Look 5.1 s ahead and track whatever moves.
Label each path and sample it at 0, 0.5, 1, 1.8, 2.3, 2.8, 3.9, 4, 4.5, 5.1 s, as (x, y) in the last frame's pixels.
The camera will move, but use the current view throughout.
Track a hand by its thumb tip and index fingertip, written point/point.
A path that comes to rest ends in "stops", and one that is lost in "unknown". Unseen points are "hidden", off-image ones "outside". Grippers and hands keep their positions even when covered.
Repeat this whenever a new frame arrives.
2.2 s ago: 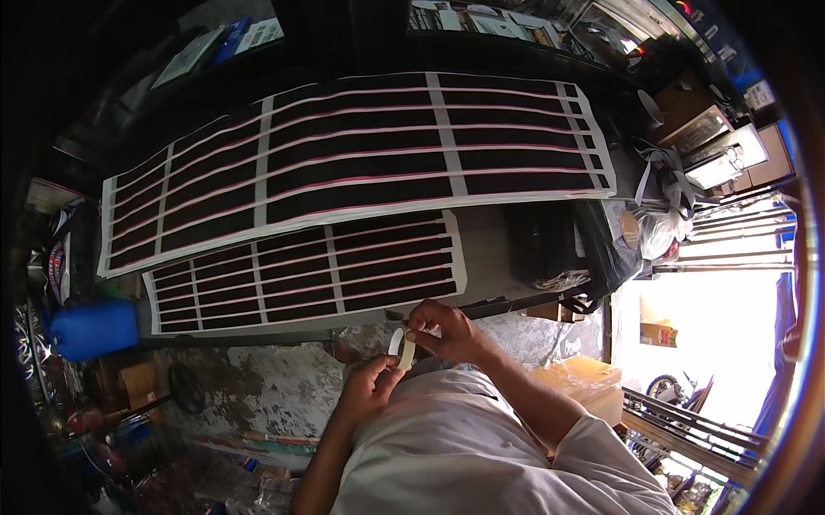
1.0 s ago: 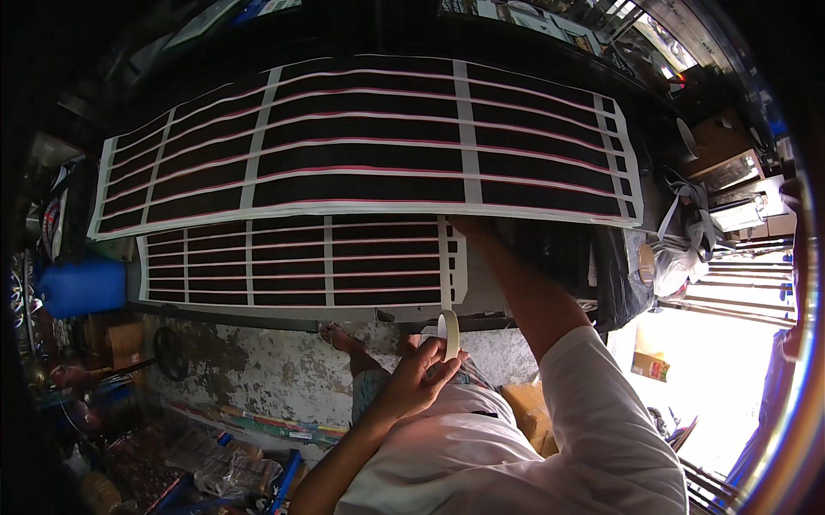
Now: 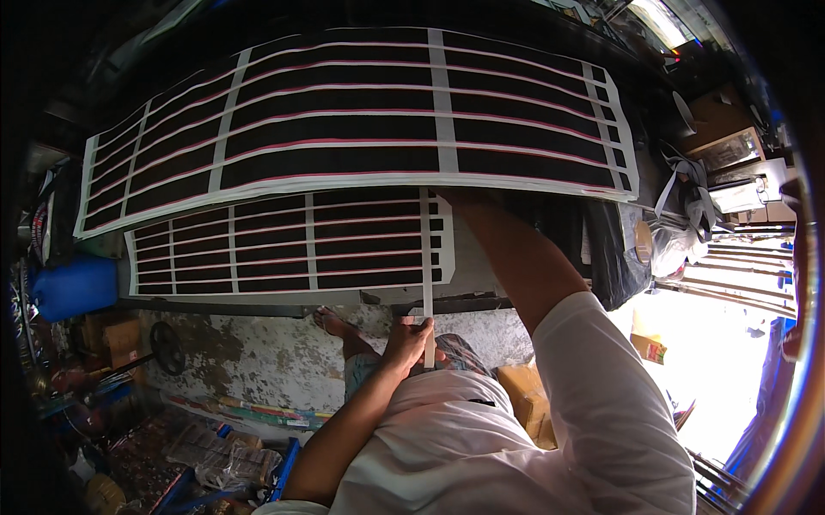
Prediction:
roll of masking tape: (425, 344) (425, 344) (423, 335) (422, 335) (424, 341) (422, 338) (421, 330) (422, 329) (445, 347) (321, 398)
left hand: (433, 317)/(433, 330) (432, 316)/(432, 328) (430, 312)/(433, 325) (431, 308)/(429, 328) (431, 313)/(431, 330) (430, 311)/(431, 327) (435, 313)/(429, 321) (437, 314)/(434, 320) (459, 338)/(456, 336) (315, 388)/(301, 372)
right hand: (424, 168)/(431, 152) (423, 167)/(430, 153) (432, 173)/(440, 160) (448, 292)/(442, 277) (448, 292)/(442, 276) (447, 290)/(442, 274) (429, 296)/(423, 287) (428, 295)/(420, 285) (424, 294)/(415, 284) (431, 355)/(442, 350)

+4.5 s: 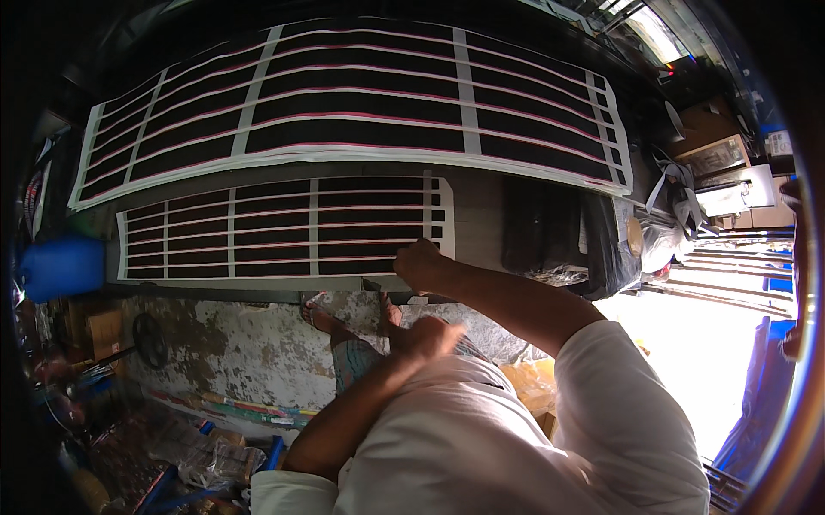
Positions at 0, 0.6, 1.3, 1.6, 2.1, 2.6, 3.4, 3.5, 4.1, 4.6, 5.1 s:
roll of masking tape: (445, 335) (320, 385) (220, 303) (147, 302) (108, 287) (115, 268) stops
left hand: (454, 330)/(451, 328) (310, 378)/(295, 362) (255, 349)/(222, 284) (190, 341)/(165, 279) (132, 295)/(130, 291) (126, 274)/(118, 266) (319, 291)/(320, 267) (329, 292)/(326, 265) (367, 297)/(363, 266) (397, 299)/(399, 268) (408, 297)/(413, 267)
right hand: (422, 285)/(412, 275) (428, 345)/(438, 341) (245, 318)/(255, 298) (189, 290)/(198, 278) (266, 294)/(276, 263) (342, 350)/(353, 341) (474, 285)/(474, 276) (474, 283)/(474, 275) (438, 268)/(447, 264) (434, 268)/(440, 266) (433, 266)/(440, 263)

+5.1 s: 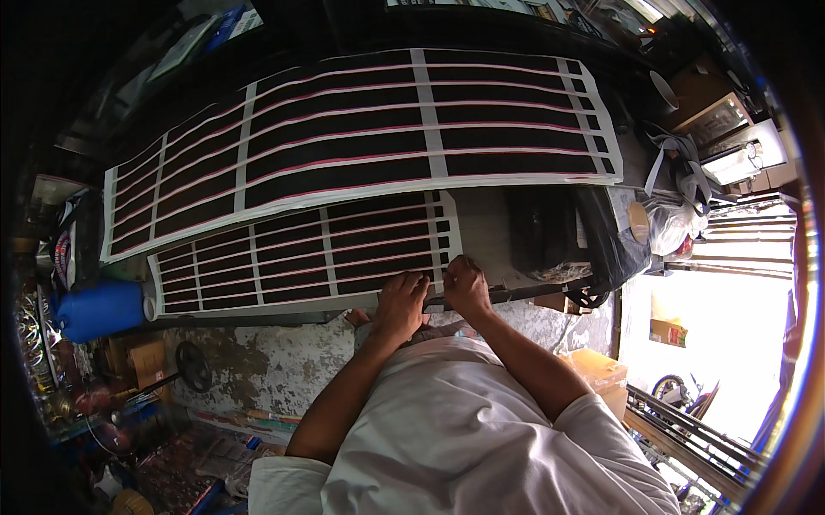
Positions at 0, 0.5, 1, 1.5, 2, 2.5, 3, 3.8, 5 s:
left hand: (425, 306)/(427, 278) (424, 277)/(426, 271) (425, 276)/(427, 272) (425, 278)/(431, 270) (423, 281)/(426, 267) (423, 282)/(424, 268) (421, 283)/(423, 269) (335, 285)/(329, 270) (339, 294)/(330, 273)
right hand: (447, 273)/(453, 270) (453, 272)/(455, 266) (454, 274)/(460, 261) (455, 276)/(450, 267) (452, 275)/(448, 267) (444, 279)/(438, 269) (441, 282)/(440, 270) (460, 261)/(461, 250) (452, 259)/(456, 248)

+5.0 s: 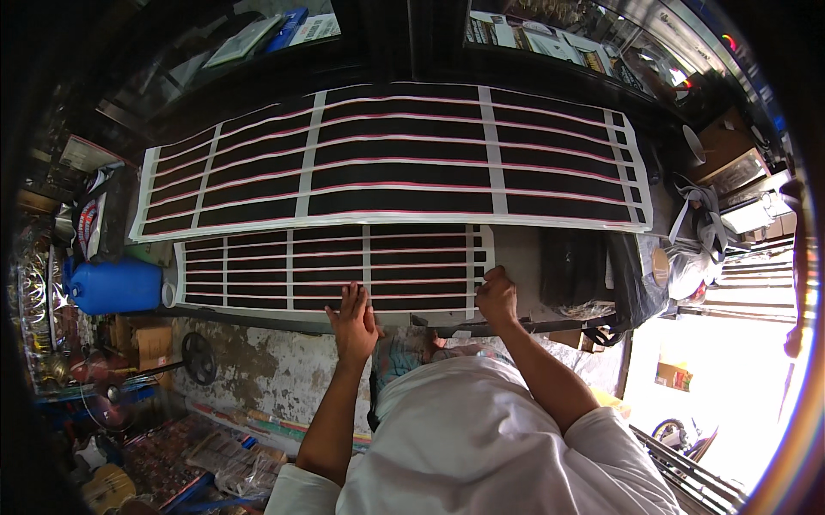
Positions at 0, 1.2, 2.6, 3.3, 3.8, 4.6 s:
left hand: (369, 309)/(363, 288) (369, 310)/(365, 289) (423, 322)/(413, 294) (441, 328)/(433, 295) stops
right hand: (482, 288)/(487, 278) (480, 289)/(486, 277) (483, 290)/(484, 280) (482, 293)/(483, 281) (471, 292)/(469, 283) (475, 294)/(476, 282)

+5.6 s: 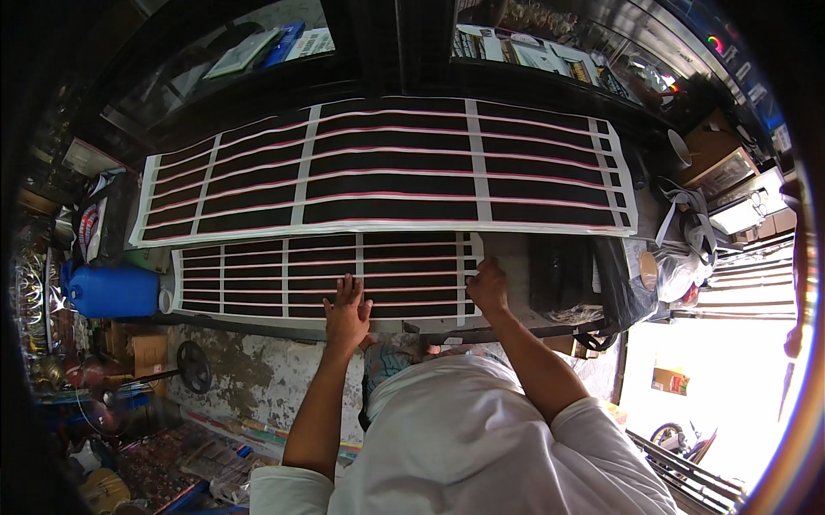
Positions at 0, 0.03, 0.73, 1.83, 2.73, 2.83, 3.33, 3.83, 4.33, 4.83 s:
right hand: (471, 276)/(480, 266) (471, 276)/(481, 266) (471, 276)/(481, 264) (463, 284)/(461, 277) (474, 268)/(478, 259) (471, 268)/(476, 257) stops

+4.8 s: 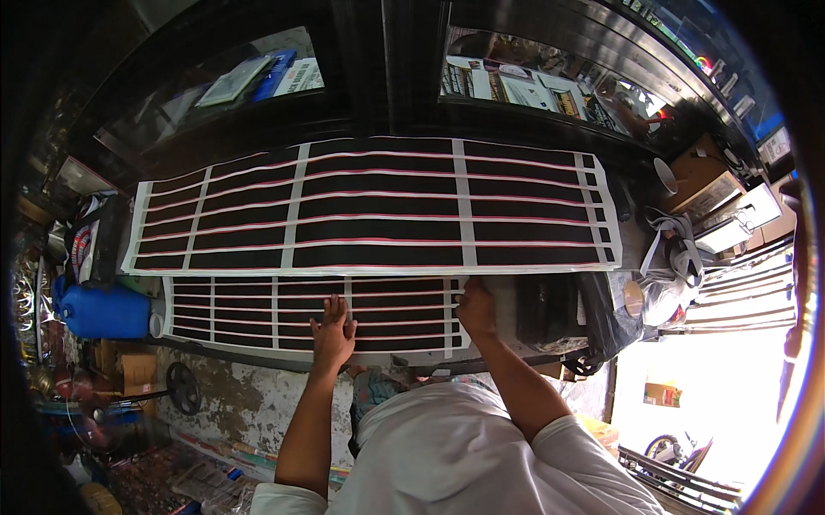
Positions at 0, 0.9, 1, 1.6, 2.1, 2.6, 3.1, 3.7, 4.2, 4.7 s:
right hand: (462, 298)/(466, 287) (447, 304)/(443, 295) (449, 304)/(446, 295) (457, 286)/(464, 278) (456, 285)/(458, 283) (454, 283)/(457, 271) (462, 292)/(458, 280) (461, 292)/(457, 278) (457, 297)/(453, 283) (457, 287)/(459, 280)

